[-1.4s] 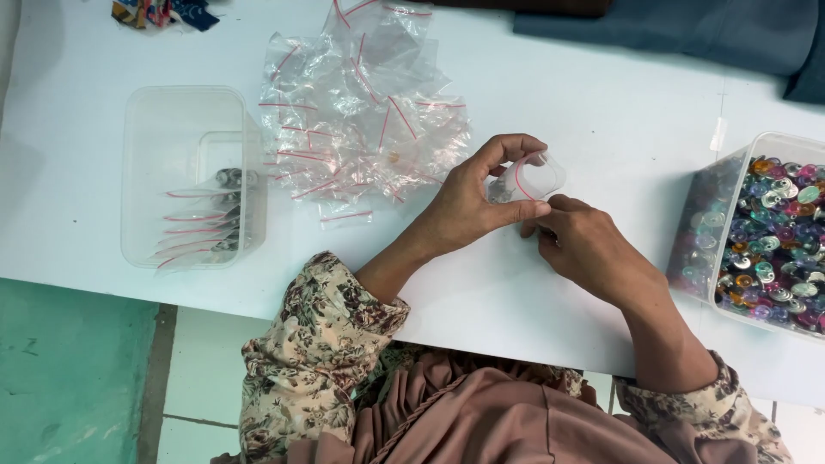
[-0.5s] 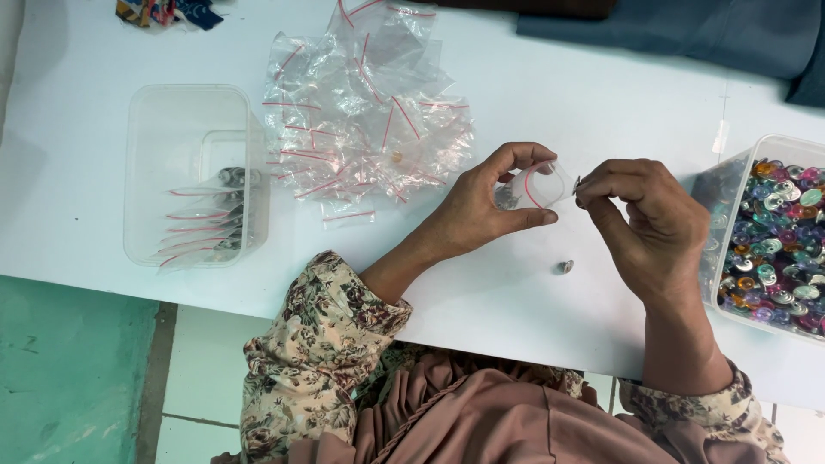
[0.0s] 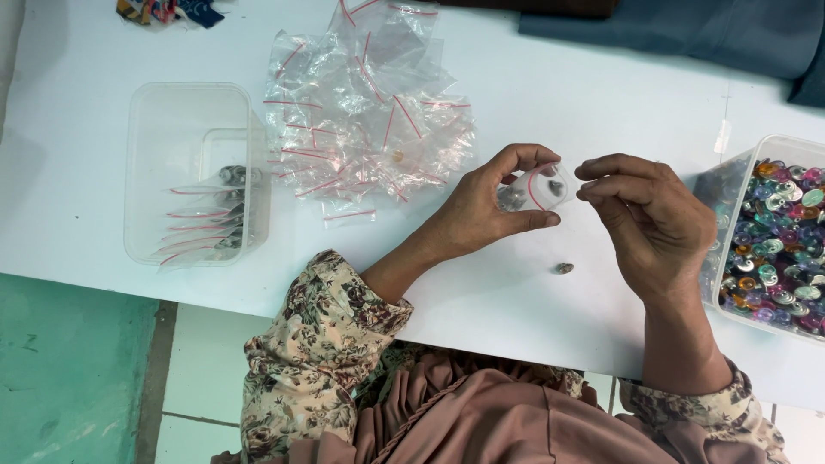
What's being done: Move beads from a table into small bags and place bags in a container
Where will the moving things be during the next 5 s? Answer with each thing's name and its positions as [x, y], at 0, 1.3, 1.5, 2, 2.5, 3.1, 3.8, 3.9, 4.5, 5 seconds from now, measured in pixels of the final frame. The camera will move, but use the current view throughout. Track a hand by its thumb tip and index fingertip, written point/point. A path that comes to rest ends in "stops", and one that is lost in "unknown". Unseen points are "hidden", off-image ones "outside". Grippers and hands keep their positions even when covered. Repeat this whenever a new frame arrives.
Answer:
small zip bag with metal buttons: [534, 189] [532, 197] [536, 195] [515, 181] [555, 165] [556, 145] [563, 159] [565, 163] stops
silver metal button: [563, 268] [573, 203] [546, 194] hidden hidden hidden hidden hidden hidden hidden
left hand: [558, 222]/[556, 161] [559, 228]/[559, 165] [558, 227]/[559, 168] [522, 154]/[546, 139] [554, 211]/[554, 175] [544, 183]/[541, 155] [547, 172]/[546, 157] [546, 169]/[549, 154] [548, 184]/[546, 175] [548, 176]/[548, 169]
right hand: [591, 186]/[589, 194] [583, 207]/[579, 196] [592, 183]/[585, 171] [542, 201]/[546, 160] [553, 183]/[554, 176] [540, 194]/[547, 170] [565, 178]/[562, 167] [570, 175]/[571, 165] [574, 175]/[564, 178] [572, 176]/[569, 172]

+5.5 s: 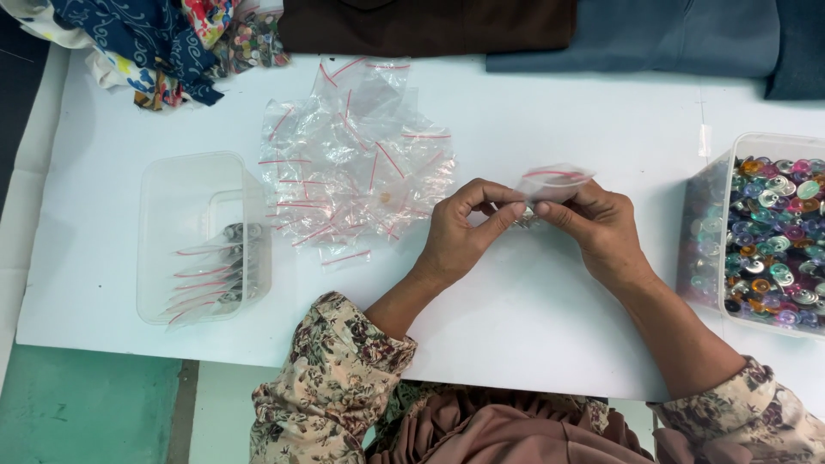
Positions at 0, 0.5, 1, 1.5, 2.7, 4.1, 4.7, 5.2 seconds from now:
small zip bag with metal buttons: [544, 195] [541, 201] [534, 198] [537, 190] [534, 208] [528, 200] [518, 211] [465, 247]
left hand: [523, 209]/[520, 198] [531, 219]/[521, 209] [525, 206]/[521, 214] [528, 211]/[527, 207] [528, 215]/[521, 205] [519, 206]/[513, 202] [524, 214]/[523, 208] [416, 245]/[424, 233]
right hand: [533, 207]/[532, 197] [538, 209]/[538, 207] [535, 208]/[532, 201] [538, 206]/[538, 200] [524, 227]/[530, 215] [543, 203]/[547, 202] [541, 210]/[539, 205] [530, 216]/[527, 206]

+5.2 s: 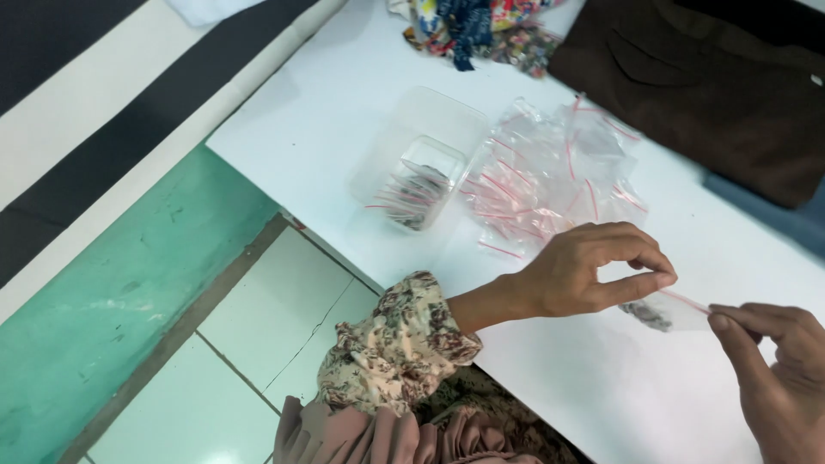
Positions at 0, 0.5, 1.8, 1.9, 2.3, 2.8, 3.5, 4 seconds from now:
small zip bag with metal buttons: [664, 309] [520, 196] [474, 162] [474, 162] hidden hidden hidden hidden
left hand: [663, 283]/[666, 278] [414, 184]/[427, 167] [572, 234]/[583, 228] [638, 278]/[650, 275] outside outside outside outside
right hand: [717, 321]/[721, 312] [564, 178]/[566, 178] [593, 239]/[589, 225] [653, 286]/[654, 271] outside outside outside outside

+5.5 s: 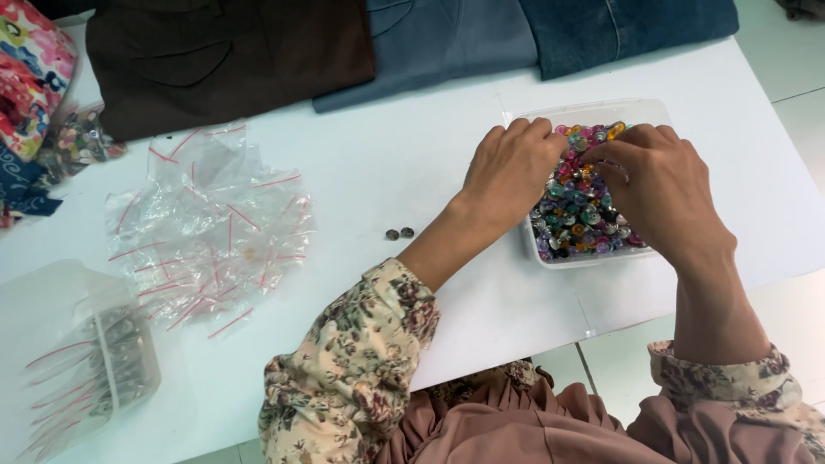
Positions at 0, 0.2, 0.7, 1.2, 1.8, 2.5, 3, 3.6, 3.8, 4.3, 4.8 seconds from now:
silver metal button: hidden hidden hidden [579, 171] [576, 171] [419, 248] [402, 249] [396, 244] stops
left hand: [528, 155]/[549, 161] [547, 151]/[554, 158] [537, 168]/[541, 174] [526, 164]/[536, 178] [547, 181]/[538, 186] [385, 255]/[382, 253] [385, 253]/[380, 244] [547, 211]/[560, 213] [555, 202]/[566, 205] [543, 205]/[553, 208] [574, 210]/[565, 202]
right hand: [604, 168]/[585, 157] [597, 174]/[569, 165] [591, 169]/[583, 165] [590, 164]/[584, 160] [588, 163]/[581, 162] [424, 240]/[423, 238] [410, 244]/[410, 238] [599, 201]/[594, 194] [606, 210]/[584, 201] [595, 199]/[588, 192] [623, 211]/[618, 202]

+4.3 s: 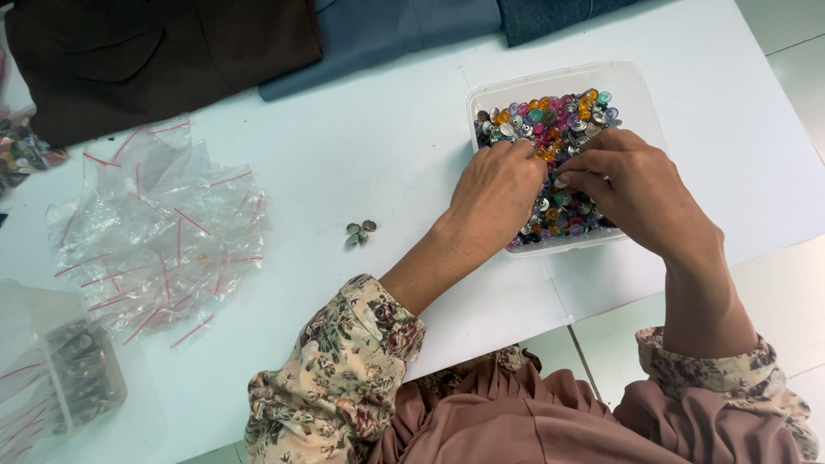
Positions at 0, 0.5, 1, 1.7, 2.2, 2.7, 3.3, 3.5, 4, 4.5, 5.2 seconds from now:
silver metal button: hidden hidden hidden hidden hidden hidden hidden hidden [553, 150] [540, 157] [364, 283]
left hand: [516, 187]/[526, 190] [548, 191]/[537, 182] [525, 196]/[512, 195] [341, 271]/[341, 267] [353, 263]/[351, 244] [564, 207]/[565, 202] [560, 186]/[559, 173] [564, 181]/[561, 174] [542, 149]/[541, 146] [533, 162]/[527, 165] [347, 291]/[343, 284]
right hand: [568, 179]/[561, 172] [597, 191]/[593, 181] [579, 182]/[584, 170] [377, 259]/[374, 253] [391, 269]/[386, 261] [612, 188]/[611, 179] [582, 178]/[585, 173] [574, 173]/[571, 169] [573, 161]/[566, 151] [540, 184]/[538, 172] [393, 281]/[392, 275]

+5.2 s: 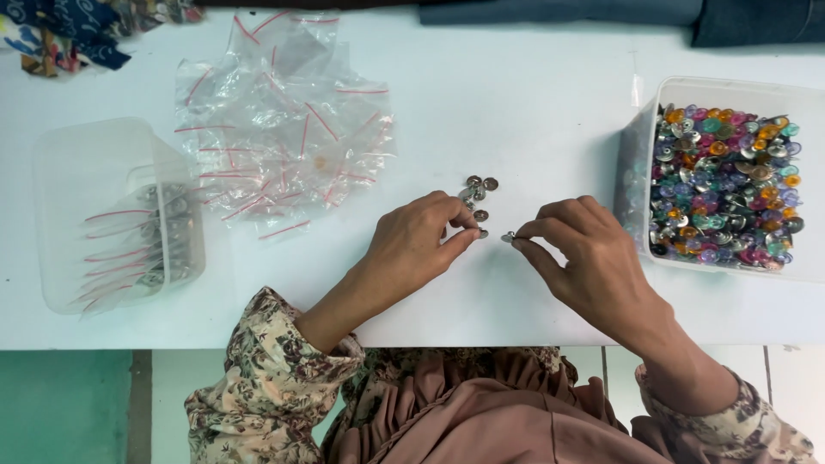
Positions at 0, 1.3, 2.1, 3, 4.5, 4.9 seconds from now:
silver metal button: [482, 233] [463, 237] stops
silver metal button: [508, 237] [478, 230] stops
silver metal button: hidden hidden hidden [478, 157] hidden [469, 171]
silver metal button: hidden hidden [733, 202] [501, 168] hidden [488, 168]
empty clear zip bag: hidden hidden hidden hidden [379, 114] [453, 114]
left hand: [473, 235]/[466, 227] [660, 169]/[685, 165] [696, 181]/[674, 187] [470, 159]/[466, 155] [378, 111]/[385, 135] [469, 119]/[464, 114]
right hand: [520, 240]/[521, 234] [782, 202]/[762, 189] [755, 204]/[729, 193] [512, 168]/[501, 161] [434, 152]/[431, 154] [504, 153]/[500, 135]

